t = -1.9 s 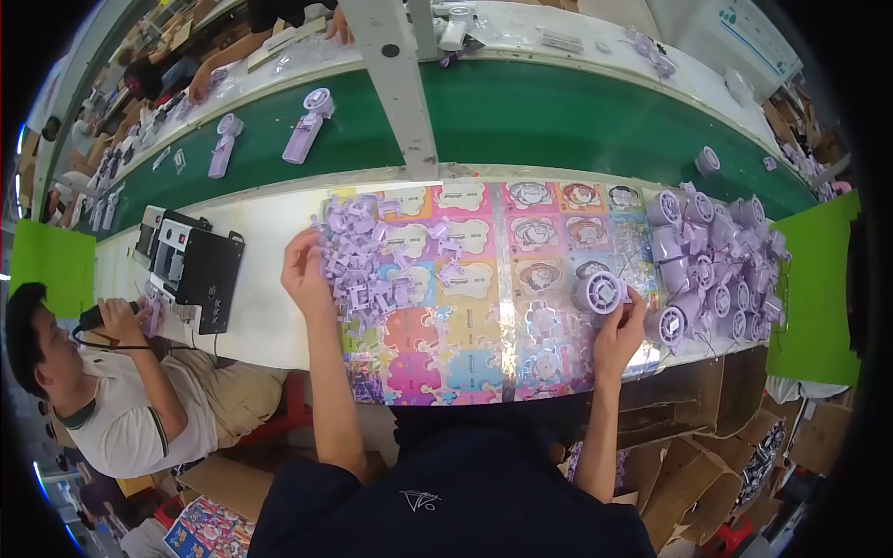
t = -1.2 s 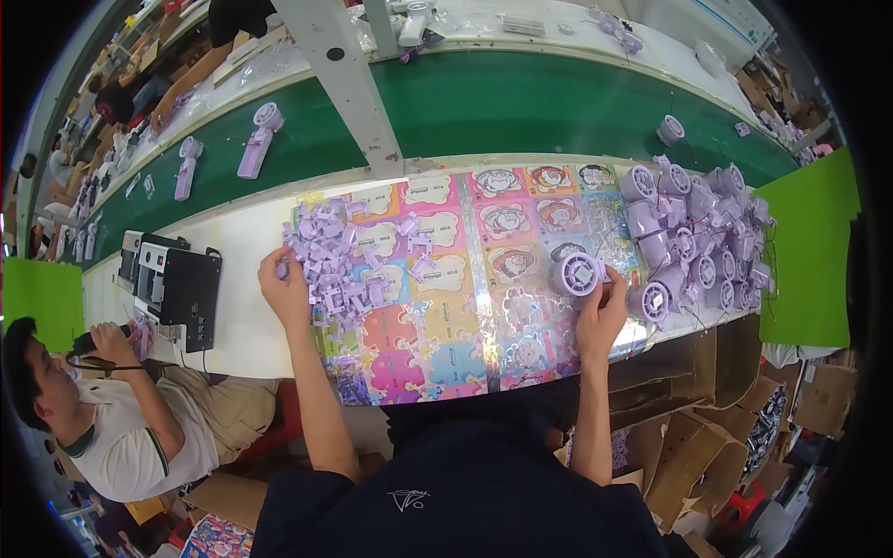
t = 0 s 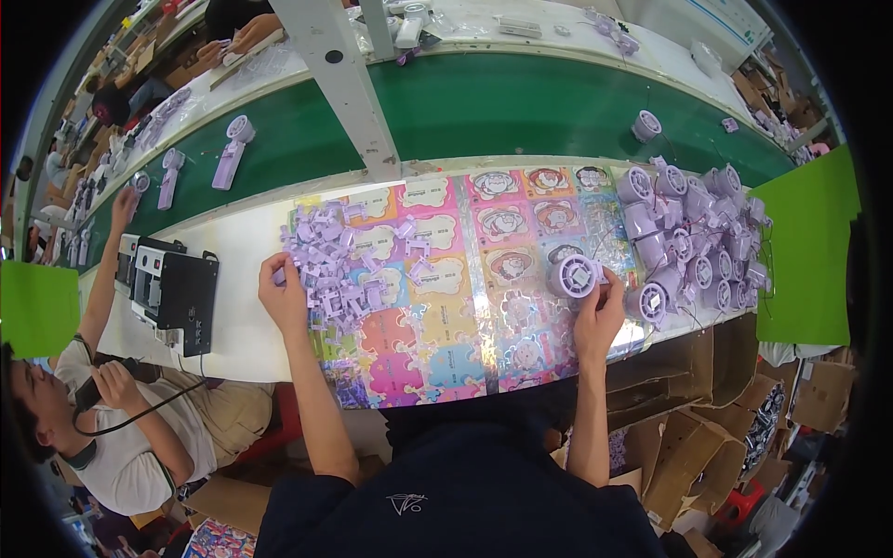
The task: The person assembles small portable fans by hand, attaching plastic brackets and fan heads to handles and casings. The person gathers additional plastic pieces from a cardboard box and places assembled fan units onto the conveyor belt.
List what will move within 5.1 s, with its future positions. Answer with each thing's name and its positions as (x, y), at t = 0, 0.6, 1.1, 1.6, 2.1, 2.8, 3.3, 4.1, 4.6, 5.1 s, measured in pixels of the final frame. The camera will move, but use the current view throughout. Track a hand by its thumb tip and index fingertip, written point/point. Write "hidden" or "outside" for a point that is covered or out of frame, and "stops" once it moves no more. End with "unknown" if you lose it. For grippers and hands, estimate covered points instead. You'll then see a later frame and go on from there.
purple round fan head with bracket: (575, 276) (574, 275) (571, 271) (568, 273) (572, 271) (591, 264) (596, 255) stops
purple round fan head with wires: (646, 126) (646, 126) (646, 126) (646, 126) (646, 126) (586, 169) (394, 341) (408, 342) (390, 329) (415, 358)
small purple plastic bracket: hidden hidden hidden hidden hidden hidden hidden (395, 231) (482, 204) (453, 300)
left hand: (288, 259)/(286, 255) (287, 260)/(286, 256) (325, 268)/(318, 251) (407, 242)/(405, 220) (583, 145)/(596, 126) (530, 215)/(537, 202) (444, 345)/(446, 336) (454, 321)/(456, 312) (455, 321)/(454, 300) (456, 325)/(440, 306)
right hand: (595, 284)/(602, 269) (595, 284)/(601, 268) (592, 280)/(600, 267) (587, 283)/(598, 269) (592, 283)/(604, 273) (603, 281)/(606, 282) (595, 279)/(608, 261) (403, 233)/(398, 225) (474, 222)/(476, 201) (456, 305)/(455, 293)

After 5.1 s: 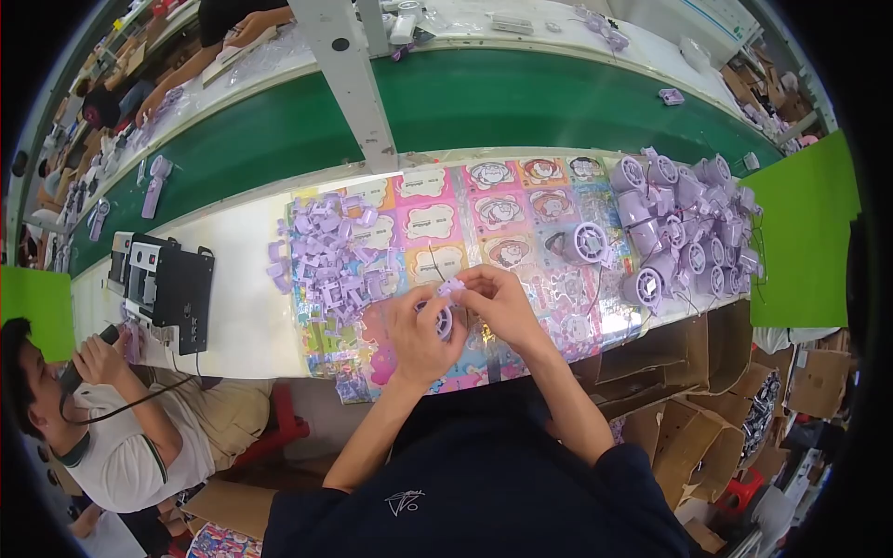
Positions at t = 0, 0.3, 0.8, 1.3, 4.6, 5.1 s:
purple round fan head with wires: (438, 321) (440, 325) (447, 331) (456, 331) (595, 245) (593, 243)
small purple plastic bracket: (452, 289) (458, 305) (458, 316) (463, 310) hidden hidden
left hand: (457, 314)/(441, 293) (447, 311)/(440, 286) (445, 319)/(443, 316) (429, 309)/(435, 297) unknown
right hand: (455, 293)/(454, 282) (457, 317)/(458, 298) (458, 329)/(456, 308) (465, 318)/(466, 296) (576, 234)/(586, 223) (572, 237)/(590, 225)

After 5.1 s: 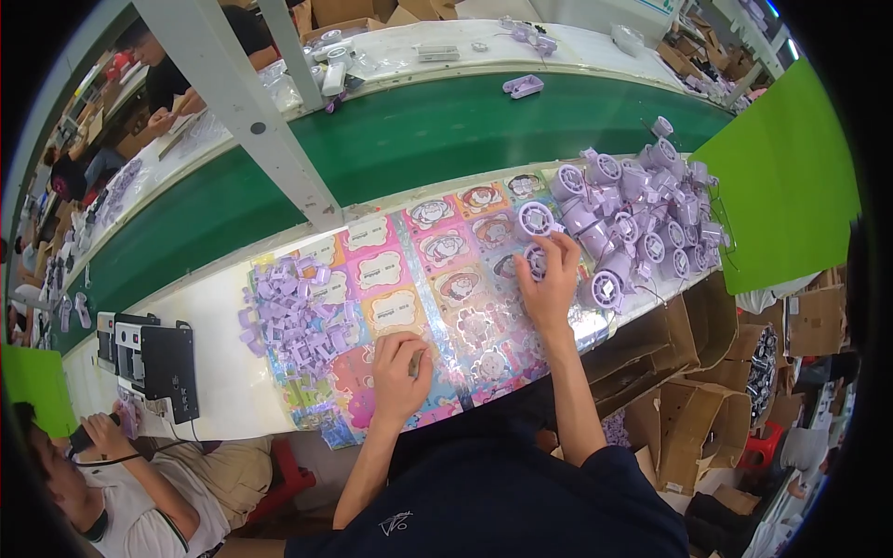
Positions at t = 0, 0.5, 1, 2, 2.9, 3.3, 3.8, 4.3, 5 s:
purple round fan head with wires: (537, 262) (529, 276) (558, 223) (566, 313) (599, 349) (583, 359) (564, 351) (513, 195) (354, 124)
small purple plastic bracket: hidden hidden hidden (526, 301) (529, 345) (518, 354) (517, 344) (467, 210) (365, 143)
purple fan handle casing: (523, 86) (523, 86) (523, 86) (462, 241) (488, 344) (482, 353) (482, 344) (452, 217) (389, 155)
left hand: (426, 352)/(423, 348) (426, 310)/(423, 307) (483, 129)/(476, 105) (419, 277)/(394, 248) (440, 347)/(456, 305) (454, 367)/(458, 331) (462, 349)/(464, 325) (439, 226)/(432, 213) (385, 191)/(357, 167)
right hand: (520, 258)/(536, 242) (510, 299)/(509, 282) (508, 315)/(513, 289) (484, 350)/(476, 320) (503, 349)/(524, 305) (501, 358)/(505, 315) (501, 349)/(496, 312) (496, 300)/(500, 285) (494, 297)/(498, 293)

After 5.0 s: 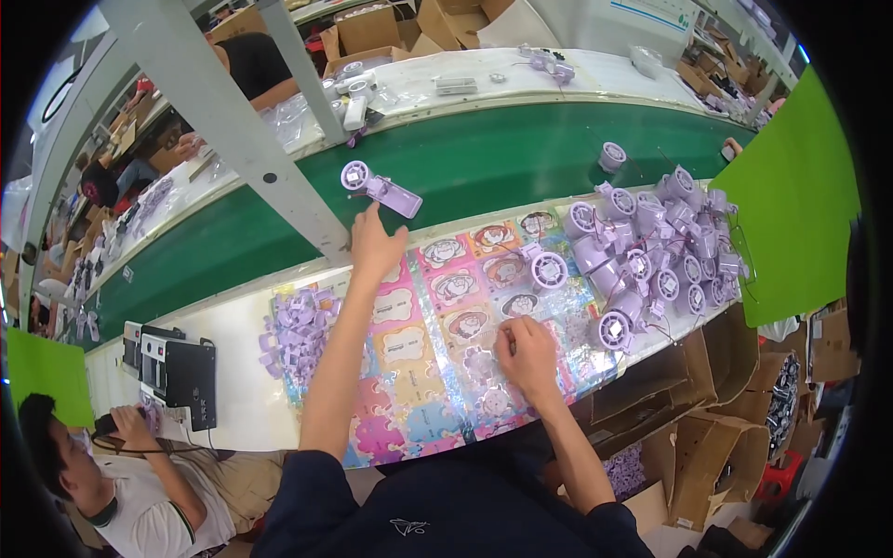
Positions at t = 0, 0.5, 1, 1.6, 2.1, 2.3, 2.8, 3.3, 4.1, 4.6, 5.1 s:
small purple plastic bracket: hidden hidden hidden hidden (426, 319) (433, 327) (449, 328) (436, 319) (444, 325) (459, 233) (468, 171)
purple round fan head with wires: (611, 156) (611, 156) (611, 156) (611, 156) (611, 156) (611, 156) (611, 156) (611, 156) (611, 156) (611, 156) (478, 169)
left hand: (400, 228)/(374, 204) (347, 308)/(359, 288) (342, 305)/(354, 285) (448, 330)/(450, 309) (436, 325)/(425, 307) (445, 330)/(436, 315) (454, 344)/(450, 313) (434, 332)/(430, 305) (453, 335)/(444, 307) (425, 321)/(417, 299) (432, 322)/(425, 304)

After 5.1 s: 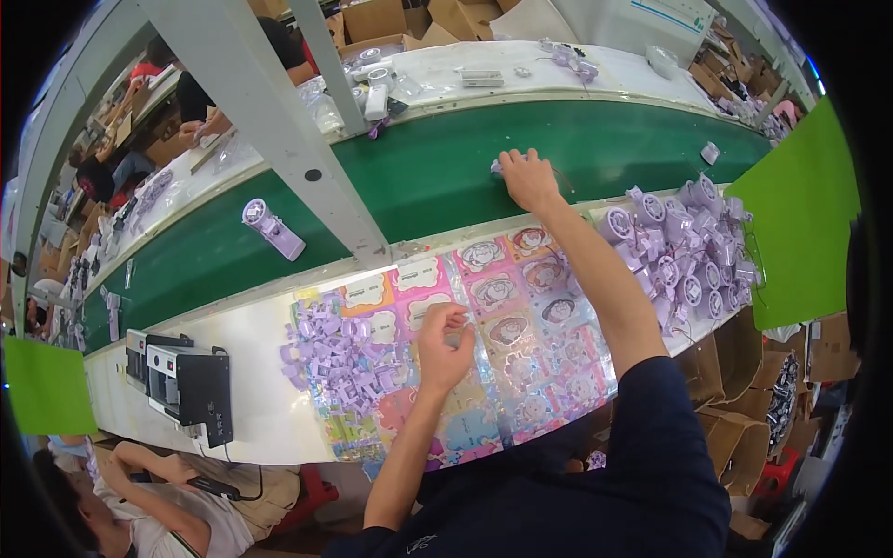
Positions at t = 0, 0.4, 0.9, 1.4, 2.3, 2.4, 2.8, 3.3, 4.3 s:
small purple plastic bracket: (497, 167) (458, 251) (513, 292) (509, 322) (514, 378) (517, 382) (530, 386) (547, 377) (625, 334)
purple round fan head with wires: (519, 169) (483, 261) (494, 326) (500, 336) (488, 370) (490, 375) (488, 380) (498, 374) (583, 311)
left hand: (469, 326)/(462, 308) (471, 322)/(458, 298) (500, 337)/(487, 297) (496, 343)/(499, 314) (480, 336)/(487, 324) (481, 340)/(485, 329) (485, 345)/(483, 345) (469, 338)/(481, 329) (494, 351)/(494, 344)
right hand: (508, 173)/(508, 161) (466, 244)/(470, 229) (504, 270)/(504, 262) (505, 285)/(506, 278) (493, 343)/(497, 330) (494, 346)/(499, 333) (498, 352)/(502, 347) (517, 342)/(518, 348) (596, 330)/(594, 320)

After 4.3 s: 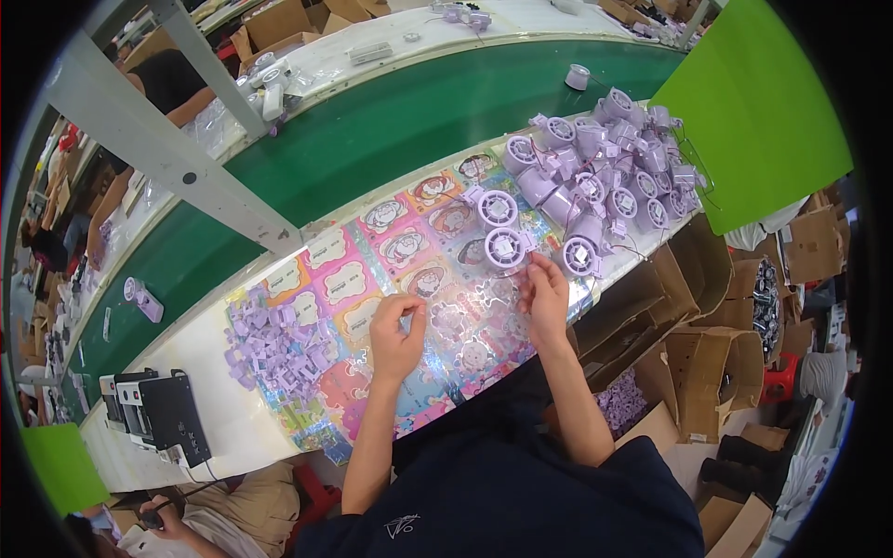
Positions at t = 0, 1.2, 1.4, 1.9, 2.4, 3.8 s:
small purple plastic bracket: (532, 254) (539, 224) stops
purple round fan head with wires: (505, 248) (536, 248) stops
left hand: (421, 308)/(419, 302) (420, 309)/(420, 301) (422, 309)/(420, 304) (421, 309)/(419, 304) (421, 309)/(420, 303) (337, 345)/(340, 325)
right hand: (527, 266)/(525, 257) (476, 302)/(481, 299) (476, 302)/(479, 295) (483, 293)/(485, 272) (479, 297)/(480, 287) (479, 295)/(481, 290)

